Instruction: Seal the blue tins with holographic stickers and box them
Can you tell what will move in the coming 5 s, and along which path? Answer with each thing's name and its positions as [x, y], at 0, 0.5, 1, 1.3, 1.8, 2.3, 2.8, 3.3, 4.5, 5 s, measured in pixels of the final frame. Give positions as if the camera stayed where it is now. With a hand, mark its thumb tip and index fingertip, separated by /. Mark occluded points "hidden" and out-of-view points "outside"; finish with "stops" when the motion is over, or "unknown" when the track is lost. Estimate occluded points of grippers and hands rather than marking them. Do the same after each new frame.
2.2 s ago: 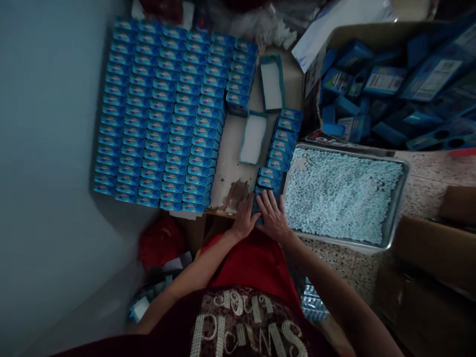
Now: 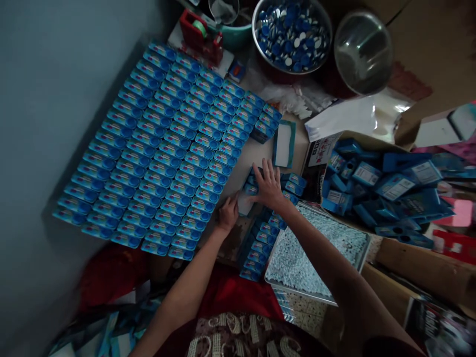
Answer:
bunch of blue tins: [255, 183] [264, 178] stops
bunch of blue tins: [266, 123] [264, 124] [256, 174] [250, 207] [253, 203] [255, 197] [253, 198] [255, 205] stops
left hand: [236, 203]/[238, 192] [237, 203]/[238, 195] [227, 215]/[230, 207] [235, 233]/[235, 217] [245, 228]/[243, 212] [251, 197]/[251, 187] [237, 197]/[235, 190] [247, 219]/[233, 208] [267, 198]/[260, 172] [247, 153]/[247, 137]
right hand: [246, 187]/[257, 160] [256, 131]/[268, 99] unknown

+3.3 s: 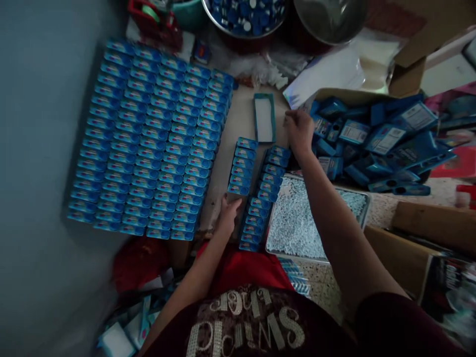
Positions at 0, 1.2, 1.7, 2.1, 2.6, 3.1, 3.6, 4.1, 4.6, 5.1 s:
bunch of blue tins: [219, 85] [219, 86] [219, 88] [218, 90] [264, 97] [263, 106] [262, 110] [258, 107] [261, 104] [261, 104]
left hand: [240, 199]/[227, 192] [253, 174]/[241, 150] [225, 135]/[223, 118] [225, 132]/[223, 117] [223, 130]/[223, 114] [223, 129]/[223, 113] [223, 129]/[224, 112] [224, 129]/[225, 111] [214, 153]/[215, 139] [211, 153]/[213, 143]

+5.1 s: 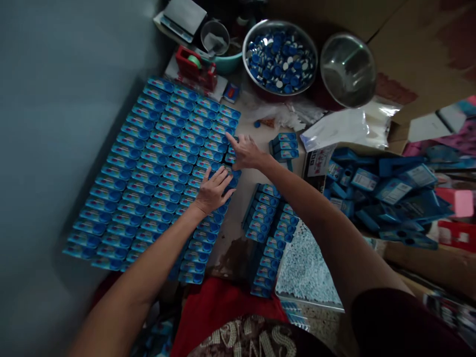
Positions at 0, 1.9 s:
bunch of blue tins: [234, 155] [280, 159]
left hand: [233, 188]/[235, 178] [268, 171]/[262, 159]
right hand: [236, 166]/[227, 131] [280, 173]/[279, 155]

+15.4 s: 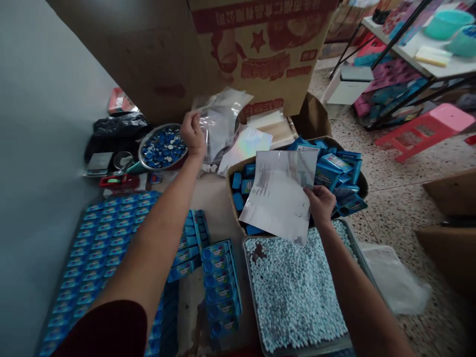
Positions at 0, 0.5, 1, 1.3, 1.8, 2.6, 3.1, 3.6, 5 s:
holographic sticker sheet: [279, 193] [280, 194] [290, 195] [281, 221] [287, 237] [283, 238] [271, 230] [269, 226] [251, 232]
clear plastic sleeve: [219, 121] [254, 137] [255, 141] stops
left hand: [196, 114]/[201, 112] [243, 139]/[234, 130] [251, 140]/[248, 140] [251, 194]/[240, 171] [291, 206]/[290, 190] [282, 199]/[282, 202] [271, 189]/[267, 196] [269, 187]/[267, 194] [167, 224]/[162, 221]
right hand: [304, 188]/[308, 189] [307, 187]/[305, 189] [320, 185]/[322, 189] [313, 199]/[317, 194] [313, 217]/[318, 217] [306, 200]/[311, 205] [277, 198]/[272, 186] [279, 200]/[277, 204] [178, 217]/[187, 220]

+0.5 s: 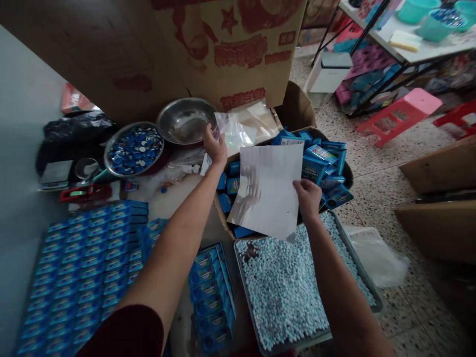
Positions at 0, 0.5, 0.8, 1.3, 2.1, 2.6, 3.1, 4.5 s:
holographic sticker sheet: [268, 190] [277, 193] [269, 222] [275, 239] [272, 238] [261, 230] [258, 226] [237, 239]
left hand: [225, 134]/[214, 125] [230, 135]/[229, 135] [237, 195]/[223, 170] [278, 204]/[277, 187] [269, 197]/[270, 199] [258, 186]/[255, 194] [256, 184]/[254, 192] [144, 238]/[137, 235]
right hand: [294, 181]/[293, 183] [307, 180]/[309, 183] [300, 195]/[304, 189] [301, 215]/[306, 214] [294, 196]/[300, 200] [264, 195]/[259, 184] [267, 198]/[266, 201] [155, 229]/[167, 230]

